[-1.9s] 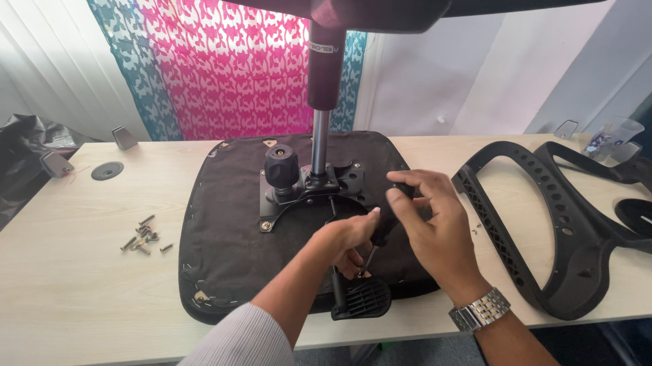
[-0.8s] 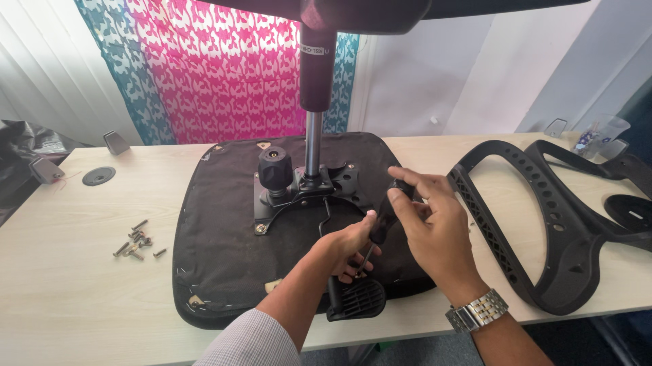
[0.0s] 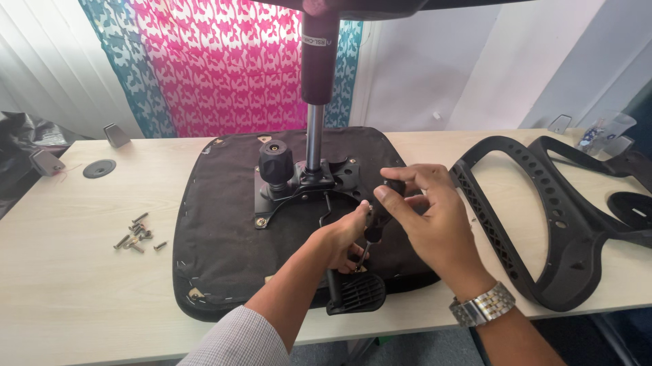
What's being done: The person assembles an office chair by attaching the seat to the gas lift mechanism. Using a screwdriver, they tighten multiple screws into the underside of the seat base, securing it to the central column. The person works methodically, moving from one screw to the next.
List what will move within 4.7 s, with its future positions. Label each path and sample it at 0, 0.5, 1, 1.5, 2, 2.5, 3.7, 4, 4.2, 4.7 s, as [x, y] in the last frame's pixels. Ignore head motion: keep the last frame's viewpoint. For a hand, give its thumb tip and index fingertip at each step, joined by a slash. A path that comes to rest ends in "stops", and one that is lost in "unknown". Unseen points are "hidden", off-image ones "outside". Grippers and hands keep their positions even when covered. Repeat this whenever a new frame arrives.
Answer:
black-handled screwdriver: [379, 222] [381, 220] [384, 220] [388, 220] [388, 221] [391, 224] [394, 224] stops
left hand: [364, 201]/[372, 233] [365, 201]/[376, 246] [366, 203]/[374, 246] [368, 203]/[373, 246] [369, 204]/[372, 247] [372, 209]/[360, 255] [381, 218]/[355, 264] stops
right hand: [387, 192]/[384, 175] [390, 196]/[390, 166] [400, 199]/[402, 162] [403, 191]/[401, 165] [396, 199]/[398, 168] [406, 201]/[400, 171] [407, 199]/[405, 173] [408, 201]/[403, 173] [406, 201]/[410, 176] [413, 199]/[412, 168]

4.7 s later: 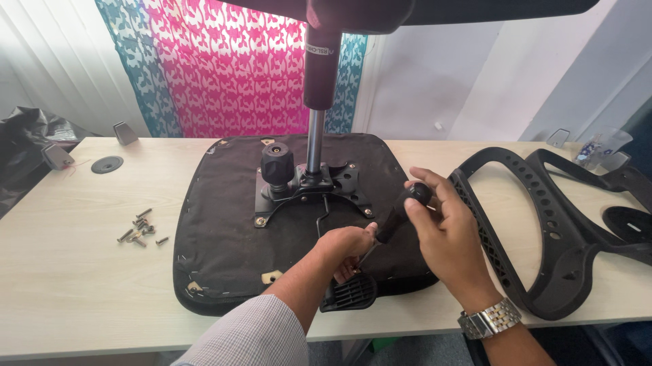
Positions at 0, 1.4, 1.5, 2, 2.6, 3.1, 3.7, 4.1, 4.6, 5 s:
right hand: [406, 199]/[407, 170] [402, 202]/[416, 174] [410, 200]/[420, 169] [411, 200]/[414, 172] [409, 197]/[421, 168] [416, 199]/[417, 174] [408, 200]/[415, 177] [418, 197]/[419, 177] [410, 196]/[413, 176] [402, 201]/[412, 174]

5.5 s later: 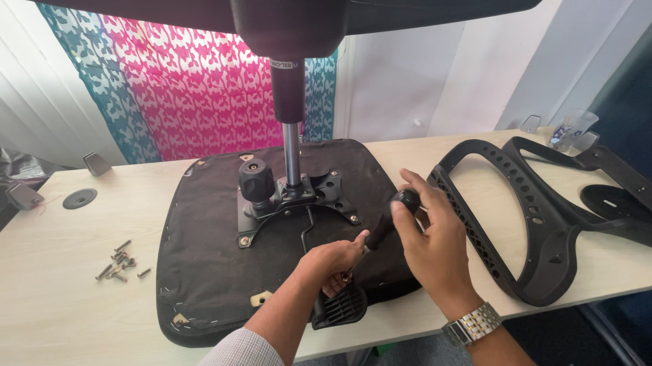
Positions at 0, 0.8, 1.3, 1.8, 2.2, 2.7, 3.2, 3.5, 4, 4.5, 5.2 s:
right hand: [395, 206]/[401, 176] [414, 207]/[414, 183] [399, 211]/[402, 185] [400, 213]/[398, 183] [403, 212]/[408, 179] [396, 213]/[393, 182] [389, 212]/[388, 181] [394, 208]/[394, 179] [393, 211]/[398, 180] [405, 206]/[401, 179] [403, 200]/[408, 169]

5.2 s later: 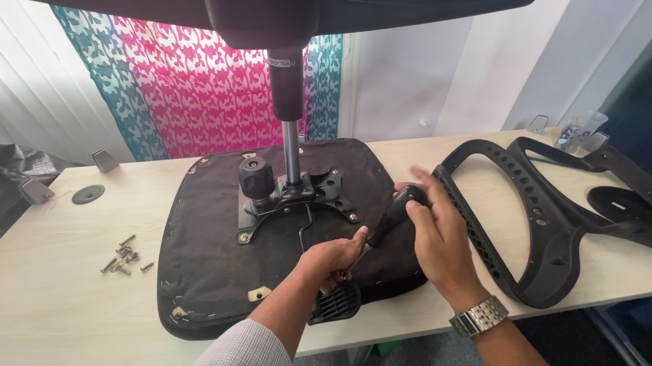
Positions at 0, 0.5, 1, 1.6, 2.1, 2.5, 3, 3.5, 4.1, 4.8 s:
black-handled screwdriver: [380, 232] [378, 232] [377, 231] [425, 224] [390, 232] [367, 235] [352, 236] [361, 238] [361, 234] [282, 200]
metal screw: [343, 276] [345, 275] [349, 276] [292, 267] [227, 257] hidden hidden hidden [142, 282] [142, 282]
left hand: [364, 225]/[347, 277] [362, 230]/[349, 278] [364, 232]/[350, 279] [347, 227]/[342, 235] [225, 258]/[222, 253] [116, 293]/[118, 291] [130, 292]/[127, 292] [136, 282]/[132, 287] [127, 286]/[117, 287] [227, 261]/[223, 243]
right hand: [403, 197]/[408, 166] [392, 205]/[399, 183] [388, 204]/[397, 179] [481, 204]/[481, 204] [429, 252]/[415, 247] [395, 239]/[396, 247] [356, 252]/[372, 253] [367, 252]/[377, 259] [366, 251]/[379, 255] [290, 190]/[309, 167]

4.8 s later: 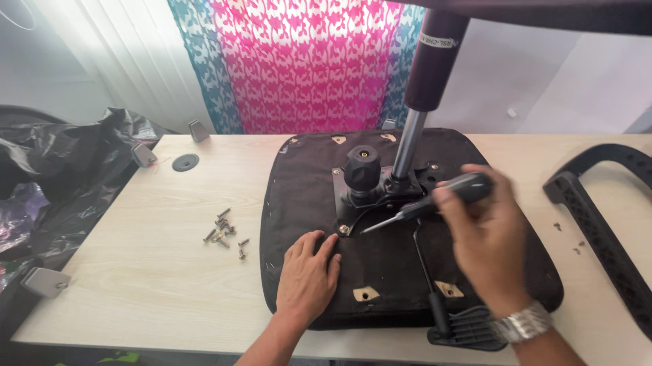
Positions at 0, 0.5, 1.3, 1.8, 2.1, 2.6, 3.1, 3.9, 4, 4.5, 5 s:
black-handled screwdriver: [428, 203] [353, 189] [339, 182] [329, 175] [331, 177] [329, 173] [327, 172] [325, 179] stops
left hand: [337, 256]/[331, 235] [334, 232]/[333, 225] stops
right hand: [444, 195]/[464, 169] [354, 178]/[377, 151] [330, 164]/[352, 138] [322, 147]/[339, 129] [326, 165]/[332, 145] [329, 146]/[334, 131] [332, 144]/[336, 126] [324, 157]/[333, 144] [326, 155]/[333, 134] [334, 147]/[331, 132] [333, 149]/[331, 136]

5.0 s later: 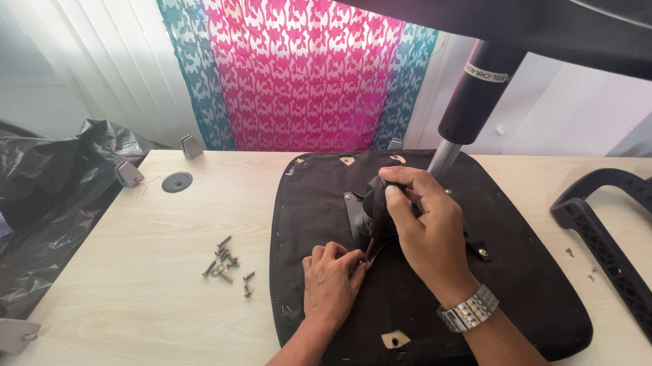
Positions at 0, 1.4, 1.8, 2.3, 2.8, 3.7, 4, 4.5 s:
right hand: [389, 189]/[383, 172] [380, 182]/[378, 173] [395, 182]/[390, 170] [370, 192]/[381, 178] [369, 195]/[372, 182] [377, 183]/[381, 170] [377, 181]/[373, 171] [380, 181]/[379, 167]

